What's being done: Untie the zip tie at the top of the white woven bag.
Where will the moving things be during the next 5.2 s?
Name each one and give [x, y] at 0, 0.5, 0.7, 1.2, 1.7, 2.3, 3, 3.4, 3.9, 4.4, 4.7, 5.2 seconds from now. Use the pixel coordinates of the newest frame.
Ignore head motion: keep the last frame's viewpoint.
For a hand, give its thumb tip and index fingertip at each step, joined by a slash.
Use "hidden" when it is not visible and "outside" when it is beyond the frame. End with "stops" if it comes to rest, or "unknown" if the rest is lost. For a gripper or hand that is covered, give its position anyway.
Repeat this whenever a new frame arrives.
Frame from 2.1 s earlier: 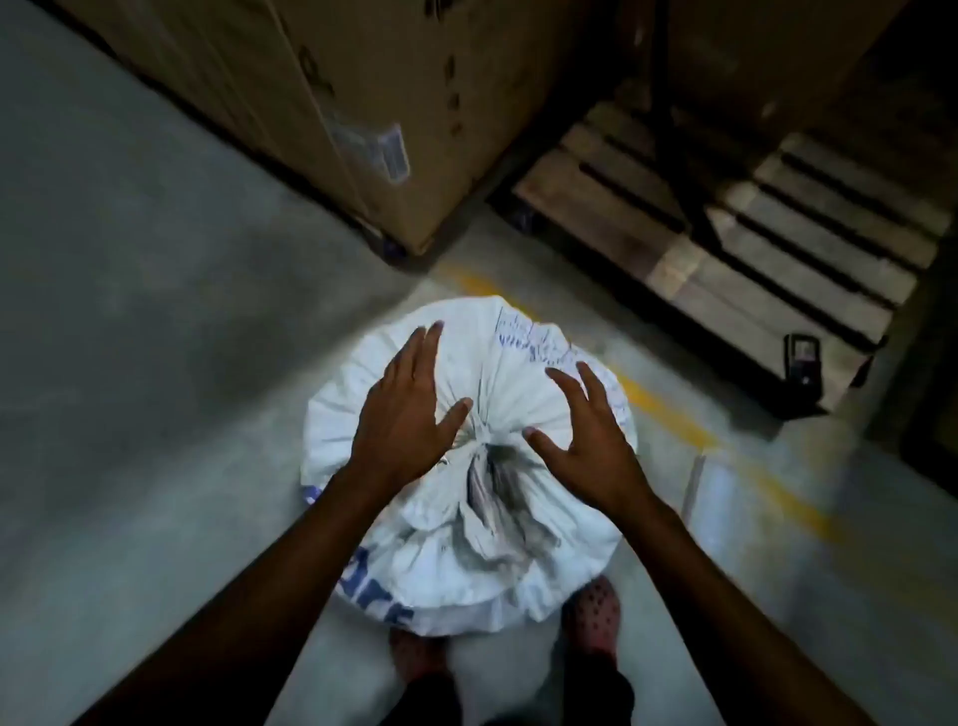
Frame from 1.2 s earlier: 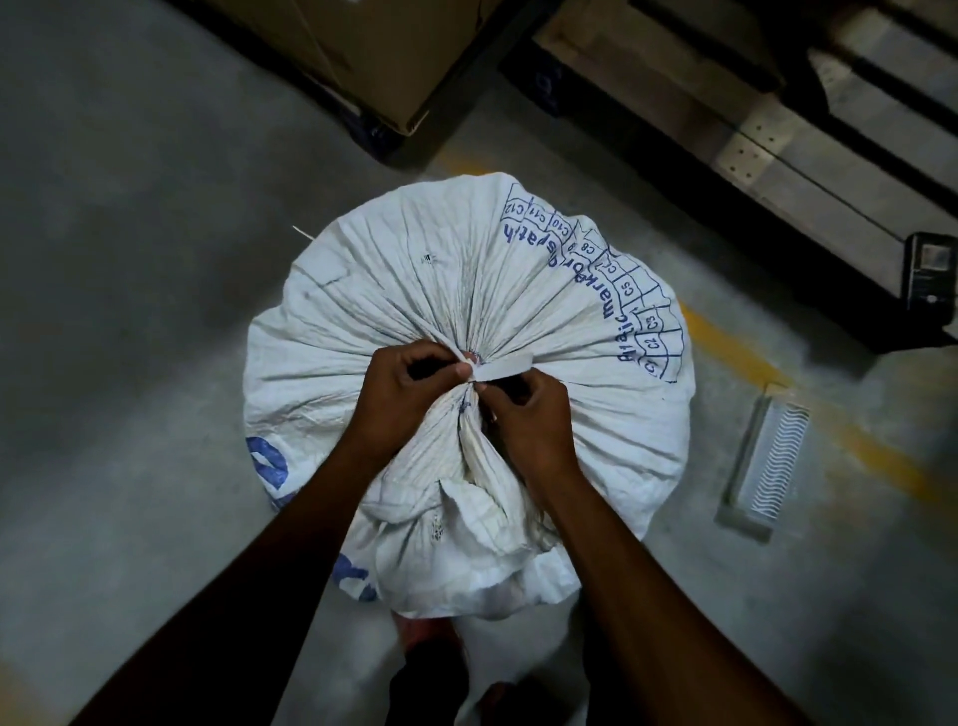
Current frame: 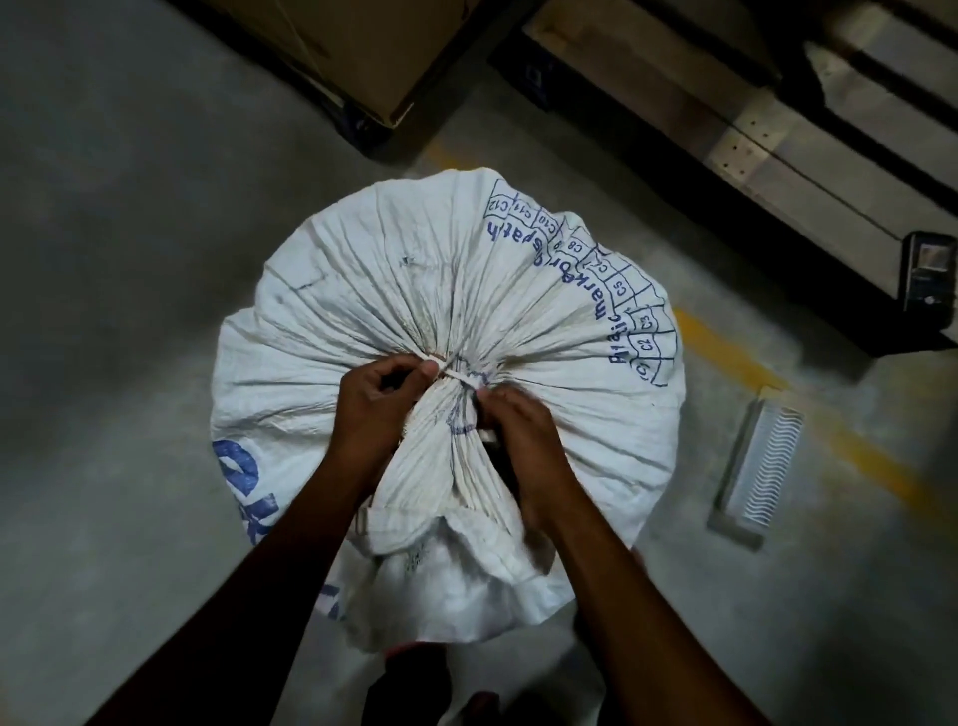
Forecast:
white zip tie: [461, 377] [477, 366] [478, 369] [547, 439] [521, 410] [430, 304] [458, 294] [448, 297] [448, 295] [455, 279] [510, 229] [695, 225]
left hand: [435, 366]/[438, 375] [428, 354]/[432, 364] [441, 372]/[439, 368] [431, 359]/[435, 347] [433, 349]/[430, 338] [429, 310]/[429, 302] [451, 317]/[440, 301] [446, 324]/[442, 322] [436, 329]/[428, 321] [436, 320]/[429, 325] [462, 306]/[460, 314] [523, 333]/[522, 331]
right hand: [476, 395]/[479, 415] [522, 398]/[507, 422] [540, 402]/[520, 428] [633, 392]/[574, 424] [643, 360]/[680, 323] [548, 293]/[535, 270] [477, 270]/[494, 305] [463, 267]/[477, 302] [440, 290]/[447, 301] [470, 239]/[477, 262] [564, 163]/[557, 187] [702, 191]/[676, 194]

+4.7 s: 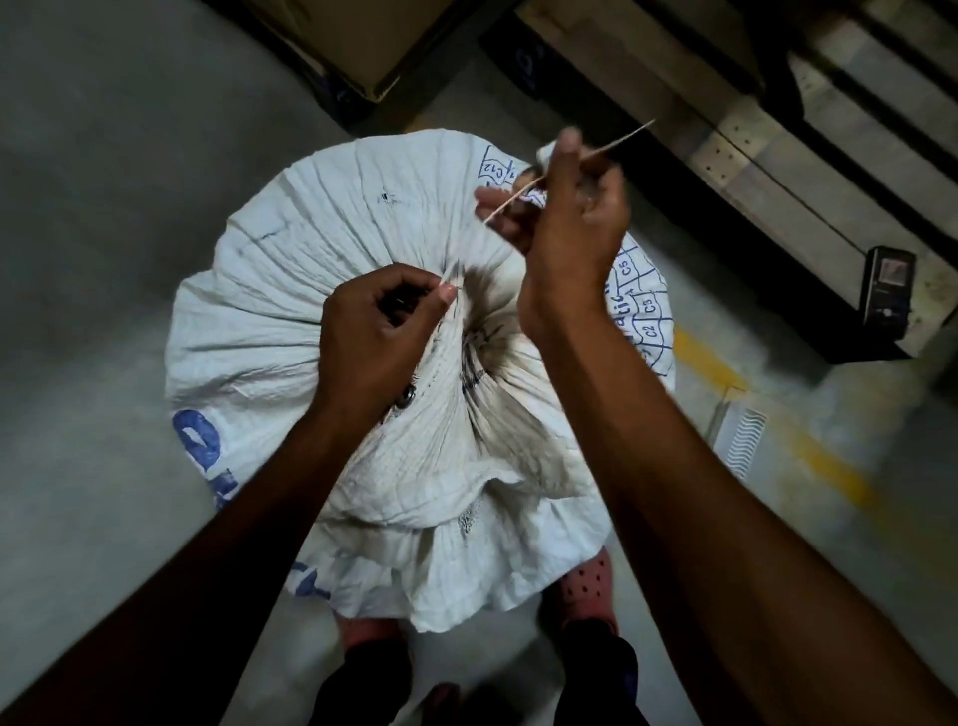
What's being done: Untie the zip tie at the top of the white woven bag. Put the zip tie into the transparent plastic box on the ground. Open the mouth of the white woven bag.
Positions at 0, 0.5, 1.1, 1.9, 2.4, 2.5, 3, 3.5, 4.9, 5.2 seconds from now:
white zip tie: [501, 208] [682, 215] [803, 434] [907, 439] [864, 435] [841, 438] [776, 449] [774, 430] hidden hidden
left hand: [446, 287]/[443, 295] [508, 319]/[507, 318] [666, 378]/[682, 373] [805, 461]/[821, 456] [797, 480]/[808, 477] [781, 483]/[790, 481] [738, 479]/[729, 471] [737, 471]/[734, 464] [391, 418]/[382, 365] [372, 393]/[370, 343]
right hand: [561, 142]/[552, 168] [697, 183]/[671, 185] [858, 348]/[842, 335] [938, 519]/[924, 516] [840, 510]/[842, 515] [822, 506]/[829, 510] [754, 493]/[755, 498] [751, 506]/[754, 502] [422, 432]/[430, 338] [437, 554]/[416, 439]

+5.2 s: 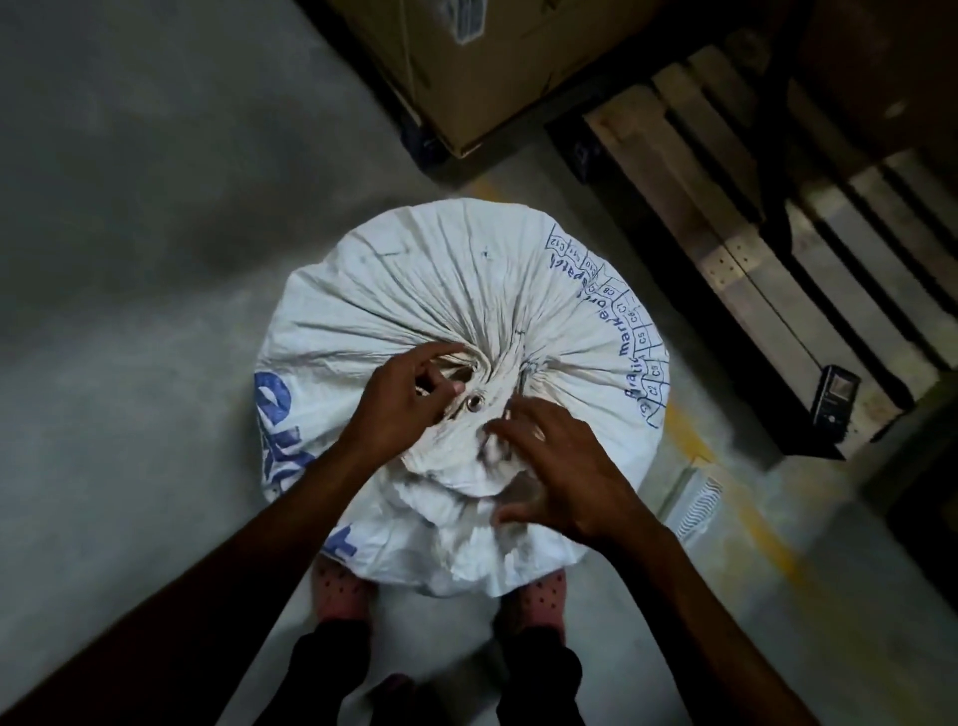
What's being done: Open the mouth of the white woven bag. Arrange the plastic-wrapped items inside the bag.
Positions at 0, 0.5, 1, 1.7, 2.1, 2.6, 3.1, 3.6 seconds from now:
left hand: [459, 388]/[462, 352] [469, 353]/[451, 361] [540, 344]/[498, 298] [456, 268]/[455, 274] [465, 288]/[475, 271] [418, 367]/[498, 301] [450, 383]/[495, 333] [481, 386]/[491, 344]
right hand: [490, 511]/[490, 427] [562, 276]/[566, 279] [586, 218]/[603, 227] [513, 438]/[513, 384] [576, 394]/[559, 349] [550, 387]/[532, 384] [599, 434]/[546, 425] [590, 466]/[539, 420]

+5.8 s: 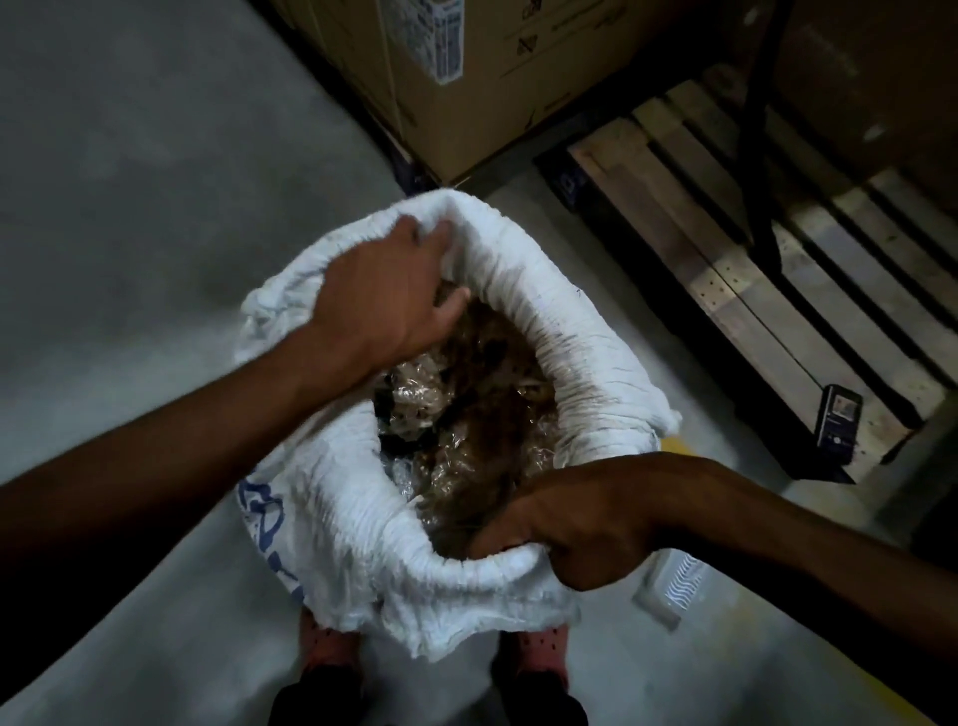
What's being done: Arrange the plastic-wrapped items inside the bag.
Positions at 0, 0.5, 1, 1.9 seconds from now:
white woven bag: [449, 428] [440, 432] [434, 433] [421, 425]
left hand: [466, 288]/[448, 212] [386, 485]/[442, 436] [320, 474]/[361, 479] [332, 468]/[294, 333]
right hand: [568, 547]/[461, 559] [468, 524]/[447, 518] [551, 381]/[519, 278] [567, 372]/[537, 245]

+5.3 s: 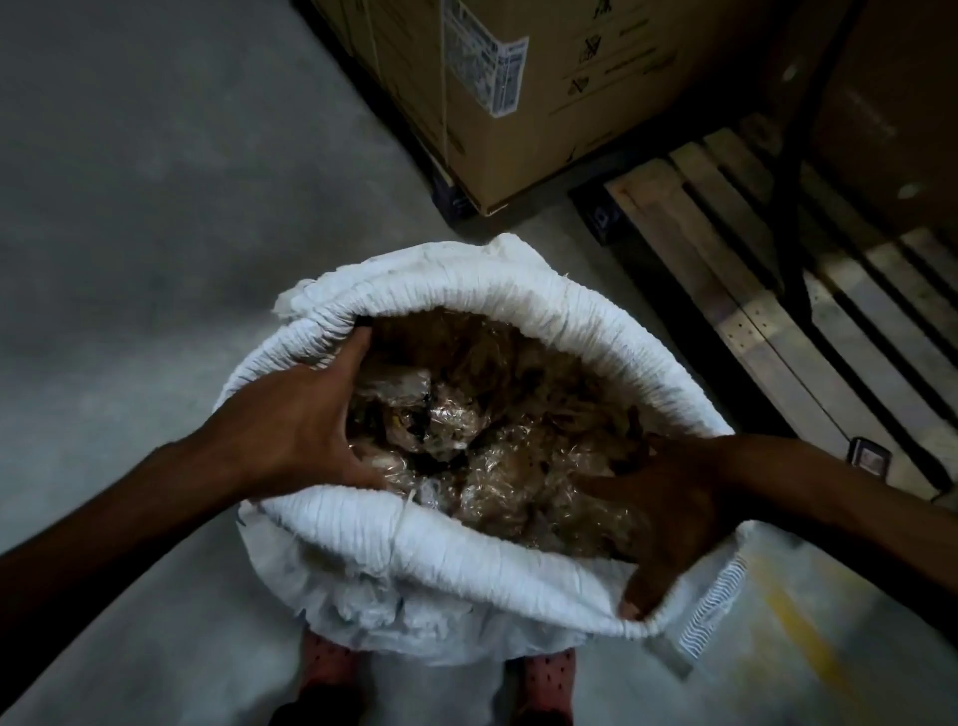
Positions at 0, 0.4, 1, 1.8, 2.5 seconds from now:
white woven bag: hidden [470, 457] [471, 465] [493, 479] [489, 488]

